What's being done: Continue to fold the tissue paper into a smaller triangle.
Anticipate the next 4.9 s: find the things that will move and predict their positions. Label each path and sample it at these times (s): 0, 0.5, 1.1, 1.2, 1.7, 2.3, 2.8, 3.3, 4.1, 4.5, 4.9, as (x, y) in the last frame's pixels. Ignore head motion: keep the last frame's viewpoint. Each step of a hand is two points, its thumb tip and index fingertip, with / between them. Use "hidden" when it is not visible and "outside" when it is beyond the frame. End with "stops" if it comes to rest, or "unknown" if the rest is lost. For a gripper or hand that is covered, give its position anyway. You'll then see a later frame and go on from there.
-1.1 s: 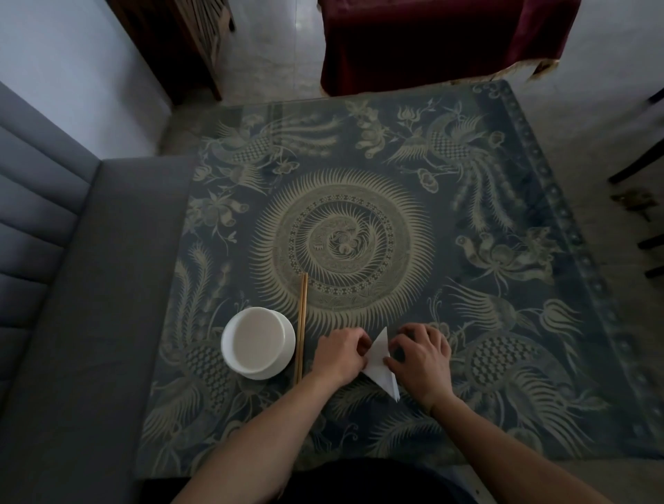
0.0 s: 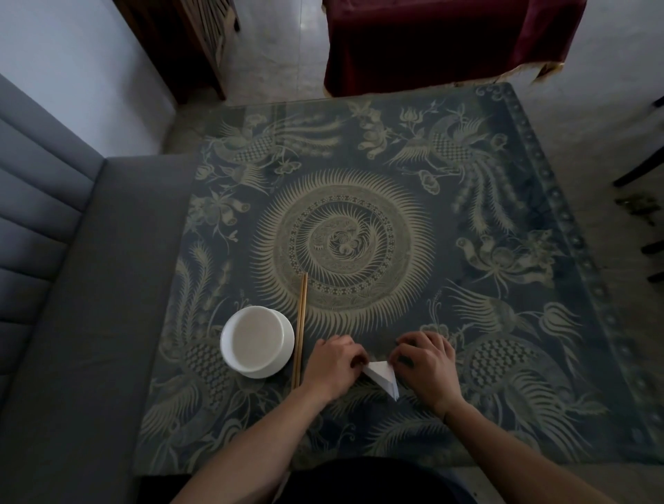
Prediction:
left hand: (363, 359)/(368, 354) (363, 364)/(370, 360) (355, 386)/(367, 368) (354, 395)/(366, 369) (372, 415)/(372, 370) (370, 427)/(380, 376) (368, 431)/(377, 376) (377, 416)/(372, 367) (379, 438)/(391, 382) (369, 388)/(361, 366) (369, 367)/(361, 359)
right hand: (392, 366)/(393, 365) (395, 371)/(394, 360) (397, 398)/(384, 367) (398, 401)/(386, 371) (391, 416)/(388, 369) (415, 426)/(390, 388) (412, 433)/(389, 378) (410, 430)/(391, 384) (414, 431)/(392, 392) (391, 393)/(392, 363) (386, 377)/(388, 356)

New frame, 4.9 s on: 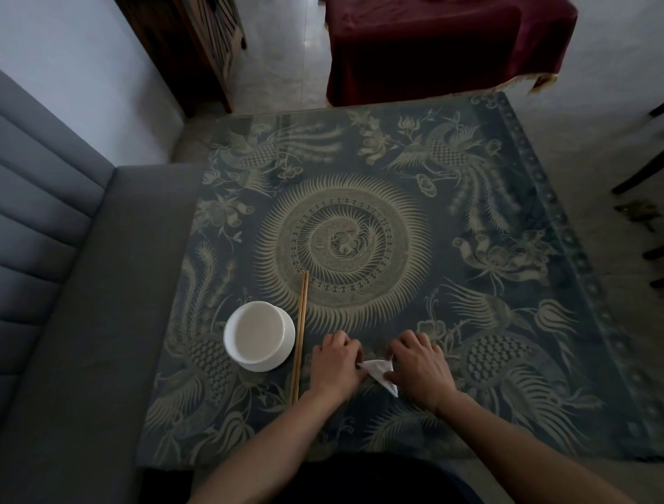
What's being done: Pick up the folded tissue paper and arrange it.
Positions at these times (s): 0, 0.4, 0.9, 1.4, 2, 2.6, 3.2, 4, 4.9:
white folded tissue paper: (380, 373) (381, 374) (378, 364) (367, 291) (324, 286) (324, 288) (326, 330) (323, 334) (325, 335)
left hand: (367, 361)/(359, 354) (370, 360)/(365, 347) (365, 347)/(364, 344) (367, 290)/(365, 285) (314, 285)/(321, 285) (318, 286)/(321, 288) (322, 318)/(320, 323) (313, 331)/(313, 327) (322, 323)/(317, 313)
right hand: (384, 371)/(387, 351) (386, 367)/(385, 354) (379, 353)/(385, 357) (369, 284)/(380, 298) (335, 282)/(336, 286) (332, 286)/(335, 289) (338, 329)/(343, 333) (333, 337)/(337, 343) (333, 324)/(346, 316)

